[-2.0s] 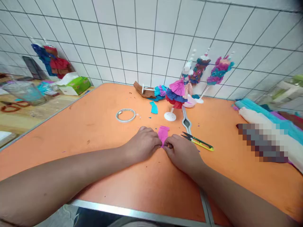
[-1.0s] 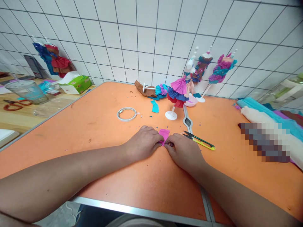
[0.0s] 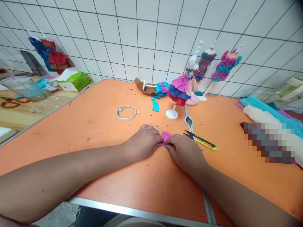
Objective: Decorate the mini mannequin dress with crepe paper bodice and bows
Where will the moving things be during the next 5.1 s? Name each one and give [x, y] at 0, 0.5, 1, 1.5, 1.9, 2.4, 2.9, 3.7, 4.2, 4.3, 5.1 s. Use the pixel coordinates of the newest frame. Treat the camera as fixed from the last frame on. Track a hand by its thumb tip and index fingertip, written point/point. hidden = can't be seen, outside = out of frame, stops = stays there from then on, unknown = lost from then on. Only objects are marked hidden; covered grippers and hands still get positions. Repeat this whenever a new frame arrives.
magenta crepe paper piece: [165, 137] [165, 140] [164, 140] [164, 144] [164, 145] [164, 145] [159, 148] [160, 143] [163, 143] [163, 143] [155, 142]
left hand: [162, 143]/[163, 145] [163, 143]/[163, 144] [163, 144]/[162, 145] [164, 143]/[164, 145] [163, 144]/[163, 146] [164, 144]/[164, 145] [162, 139]/[161, 142] [163, 137]/[162, 128] [167, 146]/[167, 143] [166, 144]/[165, 145] [162, 146]/[161, 148]
right hand: [168, 144]/[167, 148] [167, 143]/[167, 146] [168, 143]/[168, 146] [168, 143]/[168, 144] [168, 144]/[169, 147] [169, 143]/[169, 147] [174, 147]/[170, 150] [171, 142]/[169, 143] [172, 144]/[171, 147] [171, 144]/[170, 146] [173, 148]/[170, 151]

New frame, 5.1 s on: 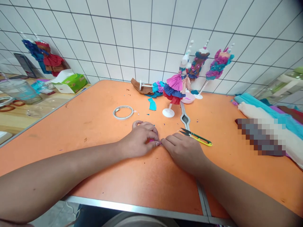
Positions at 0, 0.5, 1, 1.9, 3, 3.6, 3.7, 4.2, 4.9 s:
magenta crepe paper piece: [151, 141] [155, 140] [158, 139] [157, 132] [161, 134] [160, 134] [157, 141] [154, 152] [151, 143]
left hand: [159, 143]/[158, 146] [160, 144]/[159, 148] [157, 138]/[157, 143] [157, 131]/[156, 138] [159, 134]/[162, 141] [160, 133]/[159, 141] [163, 137]/[157, 146] [156, 149]/[154, 156] [155, 143]/[154, 148]
right hand: [170, 145]/[167, 148] [172, 148]/[167, 148] [180, 131]/[175, 131] [181, 122]/[179, 122] [160, 134]/[162, 135] [160, 138]/[163, 134] [159, 142]/[162, 137] [166, 142]/[159, 139] [164, 141]/[162, 143]

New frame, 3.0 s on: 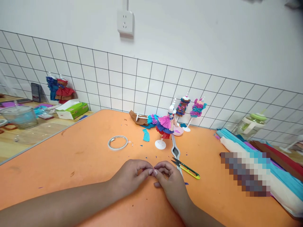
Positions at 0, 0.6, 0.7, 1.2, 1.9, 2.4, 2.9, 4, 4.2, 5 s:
magenta crepe paper piece: [153, 169] [153, 169] [149, 176] [146, 190] [143, 179] [147, 176] [147, 174] [153, 180] [154, 182] [152, 175]
left hand: [152, 169]/[154, 176] [153, 167]/[152, 176] [155, 173]/[149, 182] [148, 186]/[145, 195] [148, 178]/[145, 185] [154, 168]/[147, 179] [152, 166]/[151, 175] [157, 183]/[154, 186] [158, 182]/[154, 186] [154, 170]/[149, 171]
right hand: [152, 169]/[154, 170] [153, 173]/[156, 169] [151, 178]/[154, 172] [158, 178]/[151, 175] [156, 177]/[154, 179] [158, 172]/[155, 174] [160, 167]/[156, 168] [158, 179]/[160, 178] [157, 181]/[155, 167] [159, 170]/[157, 165]

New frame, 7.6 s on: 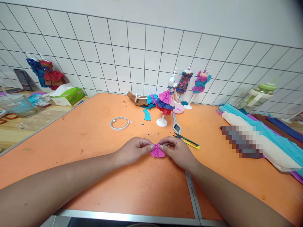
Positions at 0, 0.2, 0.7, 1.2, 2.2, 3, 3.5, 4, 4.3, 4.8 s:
magenta crepe paper piece: [158, 151] [157, 150] [156, 149] [155, 151] [155, 153] [152, 157] [156, 153] [156, 157] [156, 152] [155, 153]
left hand: [156, 147]/[156, 154] [156, 145]/[156, 152] [155, 145]/[154, 148] [154, 145]/[153, 148] [156, 147]/[155, 150] [156, 151]/[159, 153] [156, 148]/[156, 150] [156, 151]/[155, 153] [155, 146]/[154, 149] [157, 148]/[156, 150]
right hand: [159, 146]/[158, 146] [159, 144]/[157, 143] [160, 147]/[158, 146] [158, 148]/[158, 148] [158, 148]/[157, 148] [158, 149]/[156, 150] [160, 149]/[158, 148] [158, 150]/[156, 151] [160, 146]/[156, 139] [158, 148]/[157, 146]

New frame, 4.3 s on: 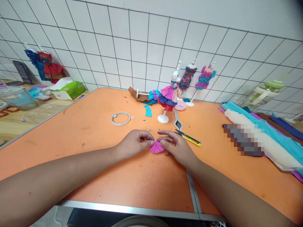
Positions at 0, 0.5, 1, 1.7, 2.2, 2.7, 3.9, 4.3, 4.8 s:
magenta crepe paper piece: [157, 148] [156, 149] [156, 145] [177, 93] [171, 94] [171, 96] [170, 93] [168, 93] [158, 76]
mini mannequin with tiered pink, blue and red skirt: [169, 96] [169, 96] [169, 96] [169, 96] [169, 97] [169, 97] [167, 95] [165, 95] [152, 84]
left hand: [156, 142]/[155, 145] [158, 143]/[157, 145] [160, 150]/[159, 134] [167, 71]/[166, 64] [175, 80]/[175, 75] [179, 89]/[179, 81] [175, 87]/[173, 81] [174, 86]/[169, 80] [164, 62]/[156, 58]
right hand: [161, 142]/[157, 135] [159, 143]/[158, 142] [160, 142]/[159, 143] [180, 87]/[178, 88] [176, 90]/[174, 90] [176, 90]/[174, 90] [177, 89]/[186, 91] [180, 96]/[184, 91] [157, 110]/[154, 109]

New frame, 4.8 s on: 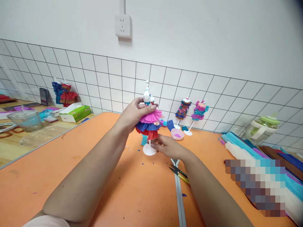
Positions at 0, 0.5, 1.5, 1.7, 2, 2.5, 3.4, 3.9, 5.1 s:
magenta crepe paper piece: [152, 116] [137, 114] [157, 119] [155, 119] [156, 118] [153, 119] [146, 116] [149, 116] [154, 122]
mini mannequin with tiered pink, blue and red skirt: [149, 119] [148, 121] [149, 123] [148, 123] [149, 121] [146, 122] [151, 121] [154, 120] [160, 127]
left hand: [156, 107]/[152, 101] [144, 108]/[146, 102] [156, 117]/[151, 93] [156, 113]/[147, 94] [154, 115]/[150, 98] [152, 118]/[153, 104] [160, 119]/[155, 105] [159, 123]/[159, 108] [152, 153]/[156, 147]
right hand: [152, 145]/[149, 143] [152, 140]/[151, 142] [152, 140]/[155, 142] [152, 139]/[155, 140] [154, 137]/[157, 140] [153, 139]/[153, 140] [157, 136]/[157, 135] [157, 137]/[157, 136] [157, 141]/[159, 143]

